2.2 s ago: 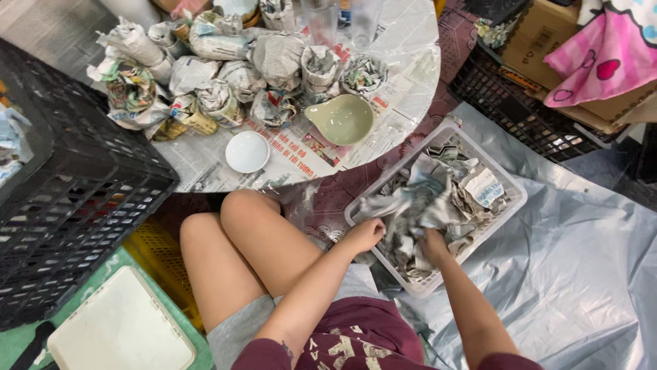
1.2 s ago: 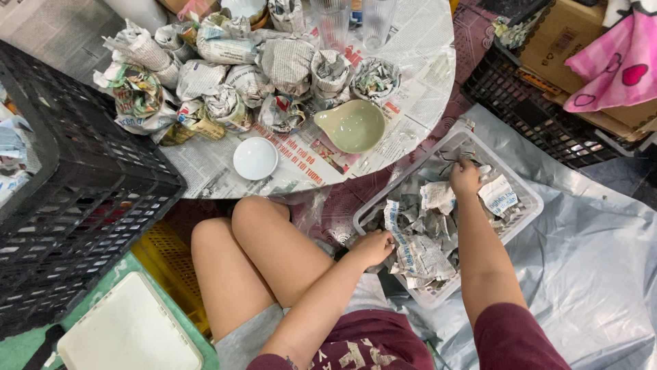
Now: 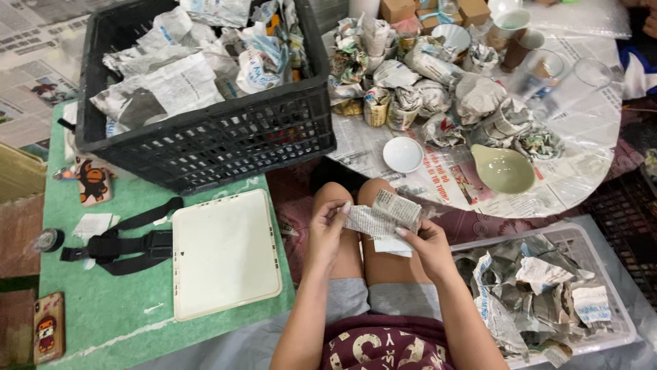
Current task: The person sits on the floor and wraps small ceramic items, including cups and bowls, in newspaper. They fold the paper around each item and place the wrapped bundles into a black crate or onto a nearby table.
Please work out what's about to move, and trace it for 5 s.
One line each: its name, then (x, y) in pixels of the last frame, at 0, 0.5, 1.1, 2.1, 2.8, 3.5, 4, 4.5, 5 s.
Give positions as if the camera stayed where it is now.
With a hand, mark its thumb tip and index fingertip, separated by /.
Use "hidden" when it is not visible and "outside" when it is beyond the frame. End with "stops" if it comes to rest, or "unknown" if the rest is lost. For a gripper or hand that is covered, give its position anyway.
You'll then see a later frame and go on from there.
newspaper sheet with green print: (384, 220) (383, 204) (369, 207) (375, 226) (345, 241) (344, 230) (365, 228) (354, 213) (342, 205)
left hand: (346, 207)/(346, 202) (328, 211)/(310, 192) (339, 209)/(340, 200) (353, 218)/(352, 215) (309, 212)/(308, 209) (364, 265)/(355, 227) (325, 217)/(326, 217) (299, 185)/(290, 169) (355, 225)/(355, 204)
right hand: (402, 231)/(401, 228) (410, 219)/(409, 213) (393, 229)/(415, 196) (401, 236)/(397, 218) (384, 249)/(386, 227) (387, 232)/(385, 237) (400, 240)/(402, 235) (417, 204)/(420, 196) (407, 208)/(410, 202)

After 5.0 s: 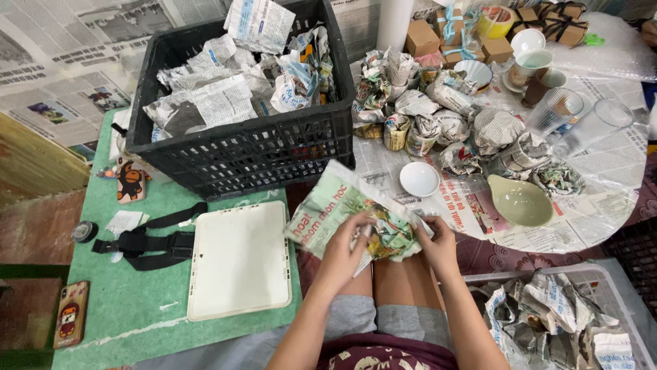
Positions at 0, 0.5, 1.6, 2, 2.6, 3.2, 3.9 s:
small white bowl: (419, 179) (419, 179) (379, 234) (374, 229) (375, 230) hidden hidden
newspaper sheet with green print: (354, 219) (358, 222) (362, 236) (368, 226) (378, 223) (369, 221) (369, 217)
left hand: (365, 238)/(366, 218) (391, 254)/(391, 231) (404, 283)/(410, 261) (371, 256)/(360, 238) (368, 229)/(369, 214) (355, 232)/(361, 218) (361, 256)/(359, 244)
right hand: (417, 228)/(420, 222) (432, 210)/(420, 215) (396, 223)/(391, 223) (388, 221)/(394, 222) (401, 215)/(418, 204) (397, 245)/(387, 231) (385, 239)/(389, 235)

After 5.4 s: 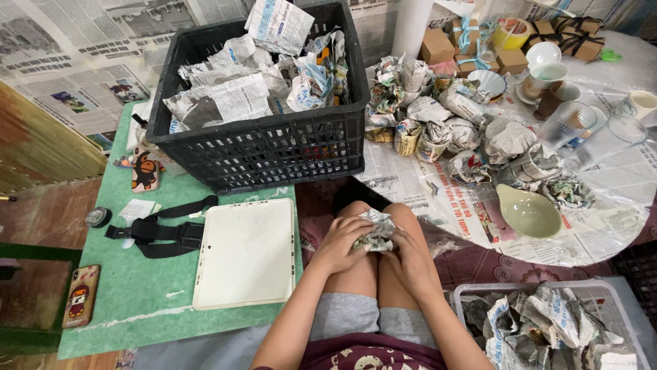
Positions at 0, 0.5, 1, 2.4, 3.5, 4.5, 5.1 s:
newspaper sheet with green print: (375, 231) (369, 230) (369, 227) (378, 221) (428, 200) (462, 160) (465, 162)
left hand: (366, 249)/(372, 230) (368, 235)/(364, 216) (366, 235)/(355, 228) (351, 211)/(357, 200) (411, 182)/(415, 186) (456, 181)/(446, 157) (454, 178)/(449, 156)
right hand: (385, 252)/(388, 233) (378, 254)/(376, 237) (380, 254)/(373, 236) (396, 235)/(395, 223) (450, 206)/(447, 197) (470, 167)/(482, 150) (458, 170)/(482, 155)

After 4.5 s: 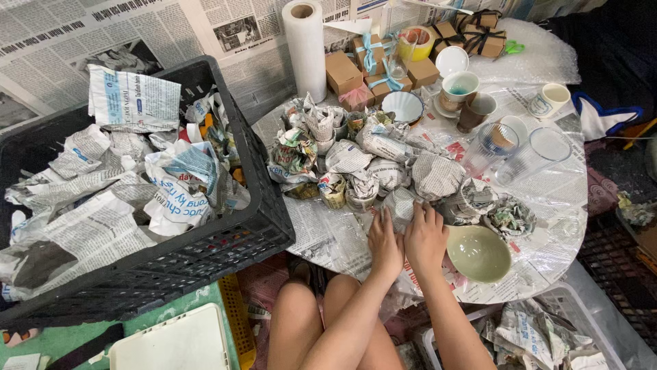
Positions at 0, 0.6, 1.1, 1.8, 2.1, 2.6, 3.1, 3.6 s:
ceramic cup with turquoise interior: (458, 90) (458, 90) (458, 90) (454, 81) (452, 82) (401, 132) (386, 250) (379, 242)
left hand: (400, 233)/(383, 207) (397, 229)/(387, 203) (384, 216)/(372, 205) (388, 212)/(401, 207) (387, 209)/(401, 209) (365, 211)/(375, 208) (367, 234)/(368, 228) (366, 234)/(358, 221)
right hand: (410, 223)/(419, 202) (399, 229)/(419, 206) (433, 210)/(434, 201) (442, 96)/(442, 98) (446, 88)/(445, 91) (413, 164)/(413, 156) (388, 279)/(389, 270) (493, 330)/(515, 325)

